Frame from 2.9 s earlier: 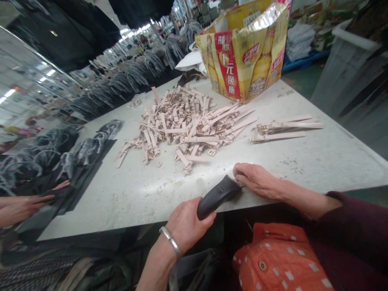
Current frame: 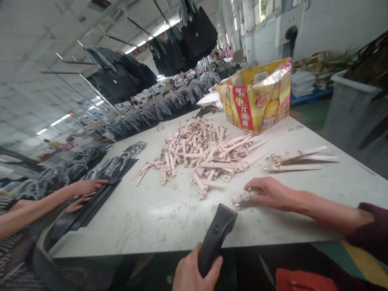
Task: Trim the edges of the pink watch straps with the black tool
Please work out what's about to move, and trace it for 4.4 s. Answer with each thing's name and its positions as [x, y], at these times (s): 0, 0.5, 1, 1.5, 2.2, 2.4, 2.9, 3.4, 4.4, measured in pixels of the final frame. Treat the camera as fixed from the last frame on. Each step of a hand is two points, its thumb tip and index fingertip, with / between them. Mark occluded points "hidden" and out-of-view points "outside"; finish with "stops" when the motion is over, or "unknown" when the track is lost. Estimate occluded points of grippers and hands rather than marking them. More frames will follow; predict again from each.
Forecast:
black electric trimmer: [216, 236] [226, 240] [228, 231] [228, 230] [224, 229] [230, 221] [224, 229] [224, 220] [237, 223]
pink buckled strap: [247, 196] [253, 213] [252, 213] [251, 211] [253, 213] [256, 210] [256, 210] [256, 208] [258, 207]
left hand: [214, 257]/[211, 257] [224, 260]/[216, 260] [225, 249]/[218, 253] [224, 249]/[216, 252] [221, 247]/[213, 250] [226, 240]/[218, 243] [222, 247]/[215, 251] [223, 238]/[216, 242] [232, 241]/[223, 242]
right hand: [256, 195]/[245, 191] [258, 214]/[255, 213] [259, 212]/[254, 215] [251, 210]/[255, 214] [263, 212]/[252, 210] [262, 212]/[252, 209] [263, 212]/[258, 209] [264, 212]/[257, 207] [261, 210]/[255, 206]

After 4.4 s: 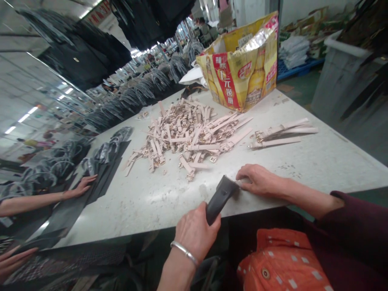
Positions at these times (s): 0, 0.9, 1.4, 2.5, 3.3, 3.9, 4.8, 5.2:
black electric trimmer: [221, 199] [210, 205] [221, 194] [212, 199] [201, 207] [202, 212] [212, 210] [214, 207]
pink buckled strap: [241, 183] [237, 187] [242, 184] [240, 184] [262, 145] [280, 142] stops
pink buckled strap: hidden hidden hidden hidden hidden [229, 144] [238, 189] [235, 188]
left hand: [216, 214]/[208, 216] [207, 223]/[201, 226] [216, 210]/[209, 211] [210, 214]/[204, 217] [199, 219]/[197, 223] [200, 225]/[199, 228] [210, 228]/[204, 229] [210, 223]/[204, 227]
right hand: [243, 185]/[239, 182] [245, 189]/[242, 189] [246, 188]/[243, 184] [245, 188]/[242, 182] [271, 149]/[264, 146] [238, 144]/[231, 142] [240, 190]/[239, 189] [240, 190]/[238, 190]

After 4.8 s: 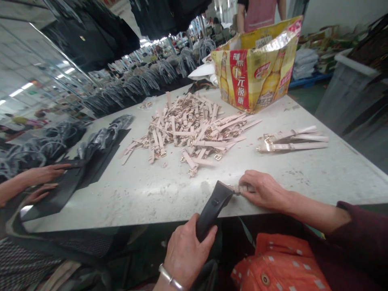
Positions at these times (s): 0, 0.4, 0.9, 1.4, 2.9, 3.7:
black electric trimmer: [213, 209] [216, 205] [216, 203] [216, 201] stops
left hand: [210, 226]/[204, 228] [211, 221]/[204, 225] [212, 219]/[205, 223] [212, 217]/[205, 221] [214, 216]/[205, 222] [215, 217]/[207, 222]

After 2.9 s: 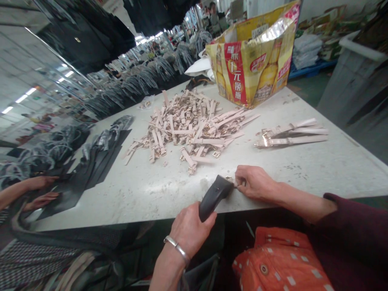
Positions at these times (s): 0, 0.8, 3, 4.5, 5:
black electric trimmer: [215, 196] [216, 197] [207, 185] [204, 187] [204, 187]
pink buckled strap: [238, 183] [238, 182] hidden [238, 180] [234, 197]
pink thread snips: hidden hidden outside [174, 253] [231, 217]
left hand: [212, 212]/[205, 218] [214, 213]/[207, 218] [206, 199]/[192, 186] [188, 248]/[194, 240] [231, 226]/[230, 208]

